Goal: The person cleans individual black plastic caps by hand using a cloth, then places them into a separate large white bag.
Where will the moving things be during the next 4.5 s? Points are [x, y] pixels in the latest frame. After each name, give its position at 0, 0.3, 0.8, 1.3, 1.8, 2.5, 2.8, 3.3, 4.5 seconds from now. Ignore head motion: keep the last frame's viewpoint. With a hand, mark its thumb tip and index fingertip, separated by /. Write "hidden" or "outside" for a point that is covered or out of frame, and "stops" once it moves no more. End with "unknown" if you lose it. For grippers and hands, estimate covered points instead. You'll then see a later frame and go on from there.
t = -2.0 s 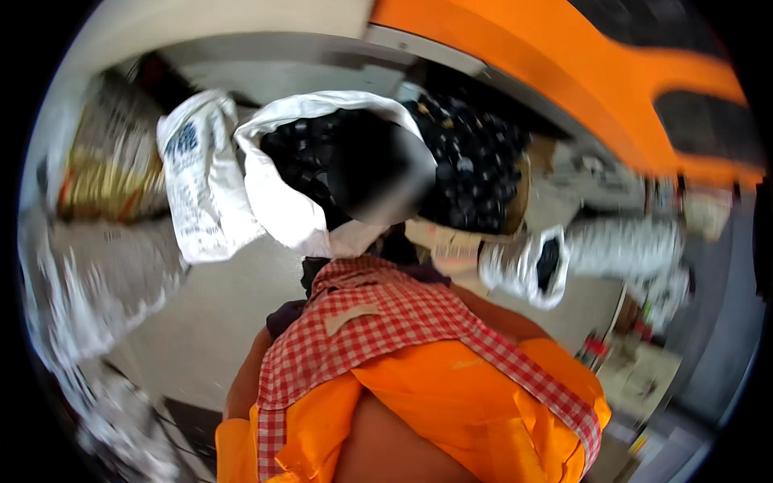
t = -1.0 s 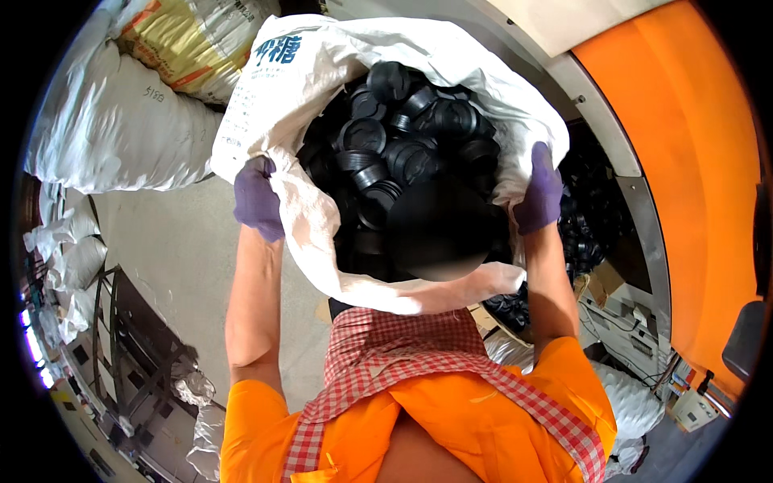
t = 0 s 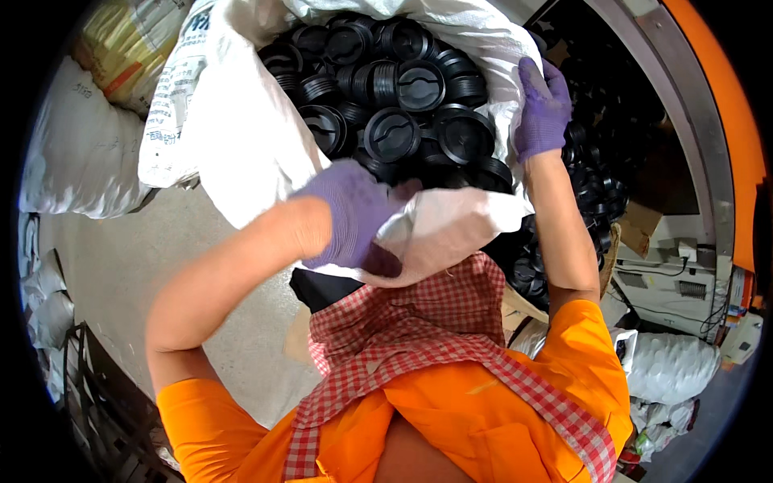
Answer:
large white woven sack of black caps: [368, 127] [378, 128] [431, 154] stops
left hand: [387, 257]/[394, 193] [372, 267]/[387, 196] [277, 296]/[274, 294] [318, 384]/[314, 388] [327, 382]/[319, 387] [331, 368]/[322, 372] [337, 376]/[329, 378] [341, 384]/[334, 384] [497, 306]/[502, 282]
right hand: [522, 61]/[523, 56] [565, 87]/[595, 76] [480, 290]/[478, 282] [453, 340]/[451, 337] [493, 336]/[484, 327] [514, 281]/[516, 273] [490, 380]/[487, 374] [494, 387]/[486, 377] [546, 191]/[545, 182]

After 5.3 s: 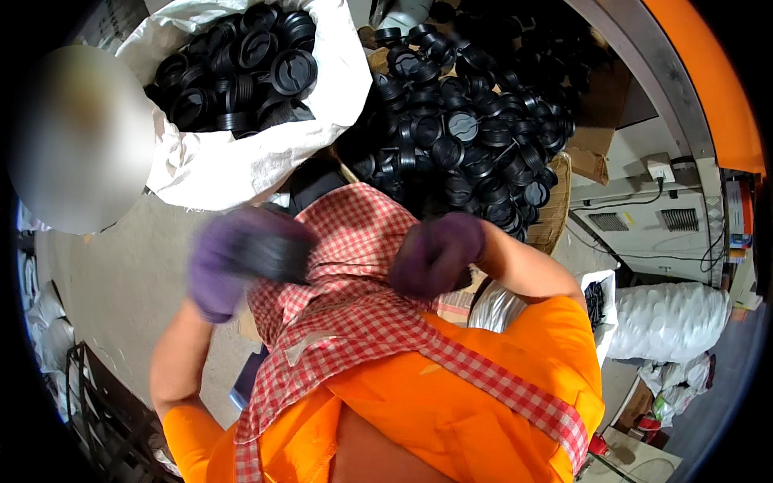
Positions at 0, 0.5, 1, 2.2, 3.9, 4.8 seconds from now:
pair of black plastic caps: [273, 257] [271, 132] hidden hidden hidden hidden
pair of black plastic caps: hidden hidden [411, 193] [367, 221] hidden hidden
left hand: [284, 260]/[307, 242] [262, 158]/[258, 97] [392, 216]/[392, 172] [352, 235]/[365, 182] [349, 237]/[369, 191] [389, 225]/[386, 199]
right hand: [416, 280]/[417, 285] [444, 146]/[445, 137] [434, 177]/[428, 163] [383, 160]/[373, 155] [388, 200]/[381, 202] [522, 173]/[522, 160]

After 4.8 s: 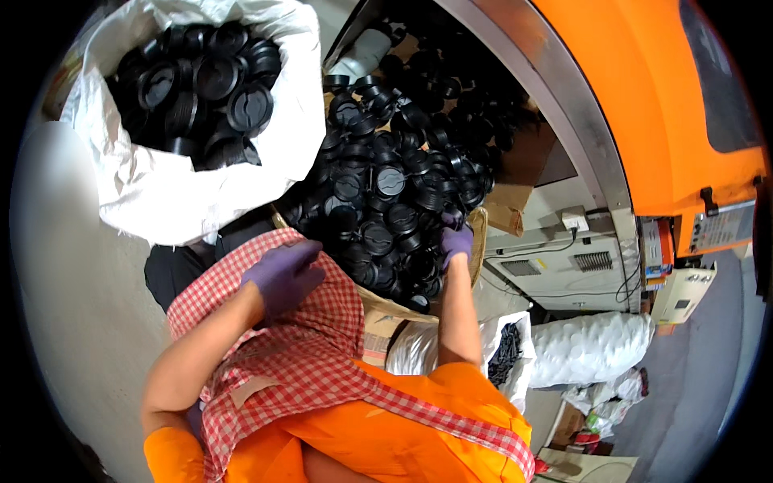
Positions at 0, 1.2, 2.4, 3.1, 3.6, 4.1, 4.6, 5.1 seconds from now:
left hand: [323, 277]/[319, 250] [299, 268]/[308, 247] unknown
right hand: [442, 229]/[443, 218] [532, 335]/[547, 339] [460, 112]/[475, 105] [503, 111]/[511, 119] [401, 104]/[407, 98] [462, 118]/[473, 112] [444, 53]/[452, 38] [477, 139]/[495, 131]

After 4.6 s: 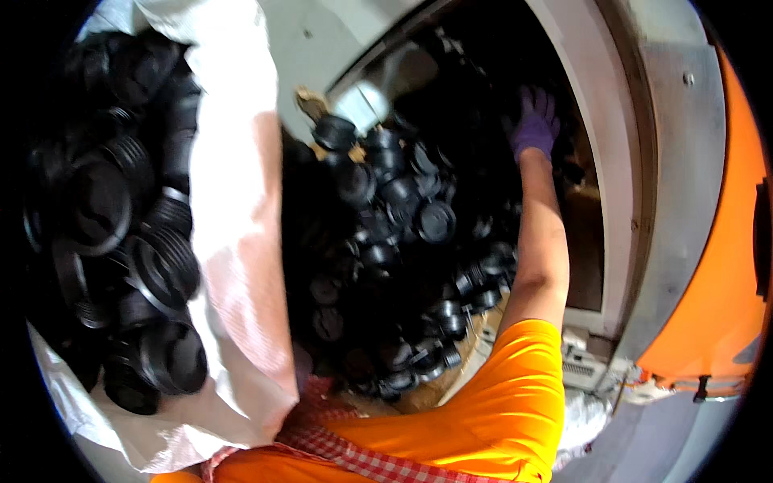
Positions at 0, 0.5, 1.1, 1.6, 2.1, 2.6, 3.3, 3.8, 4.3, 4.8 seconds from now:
pair of black plastic caps: hidden hidden hidden hidden hidden hidden hidden hidden [490, 302] [302, 451]
right hand: [502, 110]/[519, 91] [503, 221]/[524, 209] [507, 194]/[516, 195] [439, 227]/[458, 198] [471, 285]/[485, 284] [393, 333]/[410, 297] [498, 223]/[502, 221] [451, 235]/[451, 225] [480, 290]/[498, 272] [319, 414]/[331, 403]

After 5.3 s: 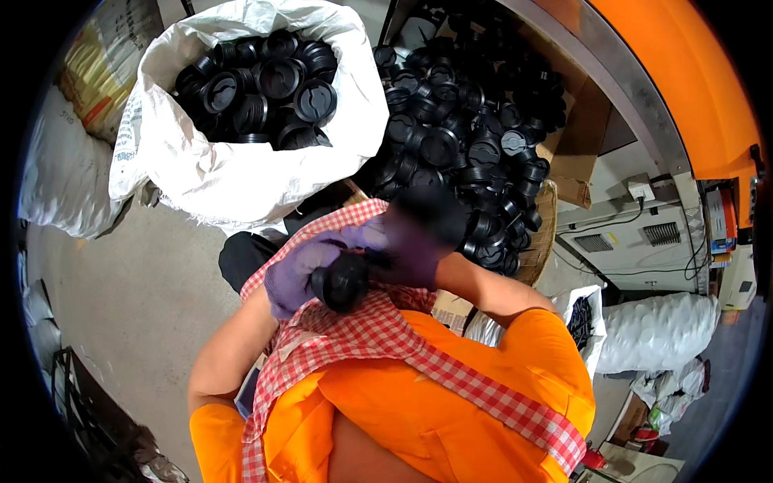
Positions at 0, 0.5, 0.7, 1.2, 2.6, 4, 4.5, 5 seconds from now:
pair of black plastic caps: [342, 280] [251, 219] [354, 219] [281, 82] hidden hidden hidden hidden
pair of black plastic caps: hidden hidden hidden [429, 150] [350, 197] hidden hidden hidden
pair of black plastic caps: hidden hidden hidden hidden hidden [329, 262] [373, 218] [258, 118]
left hand: [347, 263]/[370, 249] [289, 231]/[301, 195] [354, 241]/[363, 193] [359, 164]/[355, 147] [334, 197]/[348, 158] [326, 250]/[349, 204] [356, 220]/[377, 184] [366, 211]/[368, 171]
right hand: [369, 266]/[349, 240] [376, 240]/[369, 226] [363, 202]/[363, 187] [429, 164]/[437, 146] [413, 157]/[408, 145] [392, 265]/[392, 272] [390, 175]/[386, 160] [452, 189]/[430, 163]

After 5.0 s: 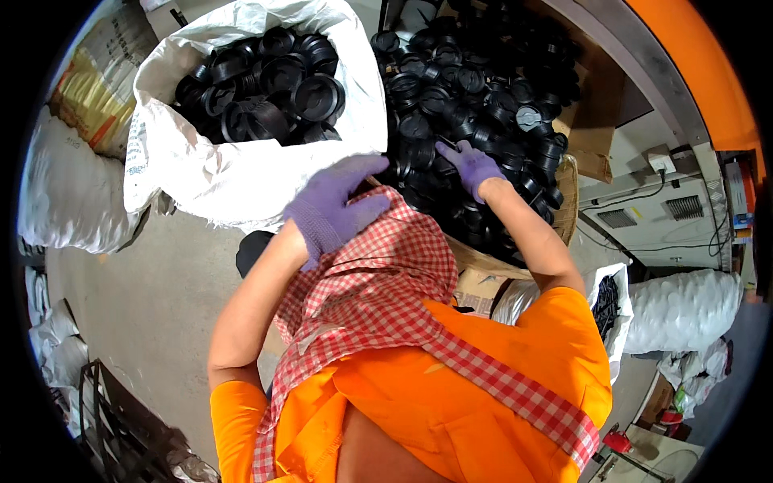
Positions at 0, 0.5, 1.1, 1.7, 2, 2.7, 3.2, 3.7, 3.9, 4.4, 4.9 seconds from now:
pair of black plastic caps: hidden [387, 201] [377, 243] [389, 219] [360, 195] [276, 127] stops
pair of black plastic caps: hidden hidden hidden hidden hidden [378, 203] [381, 239] [396, 216] [367, 166] [277, 84] [277, 84]
pair of black plastic caps: hidden hidden hidden hidden hidden hidden hidden hidden hidden [516, 110] [373, 185]
left hand: [377, 202]/[376, 160] [387, 206]/[394, 189] [352, 236]/[385, 215] [366, 222]/[393, 180] [336, 154]/[331, 92] [378, 201]/[378, 180] [371, 232]/[380, 198] [377, 216]/[391, 180] [346, 176]/[361, 129] [399, 218]/[393, 170] [369, 188]/[374, 177]
right hand: [469, 171]/[443, 146] [435, 215]/[426, 178] [401, 265]/[393, 255] [427, 175]/[425, 157] [483, 152]/[480, 138] [448, 182]/[447, 157] [416, 255]/[414, 262] [405, 162]/[400, 154] [455, 128]/[448, 115] [525, 122]/[520, 113] [457, 181]/[451, 154]

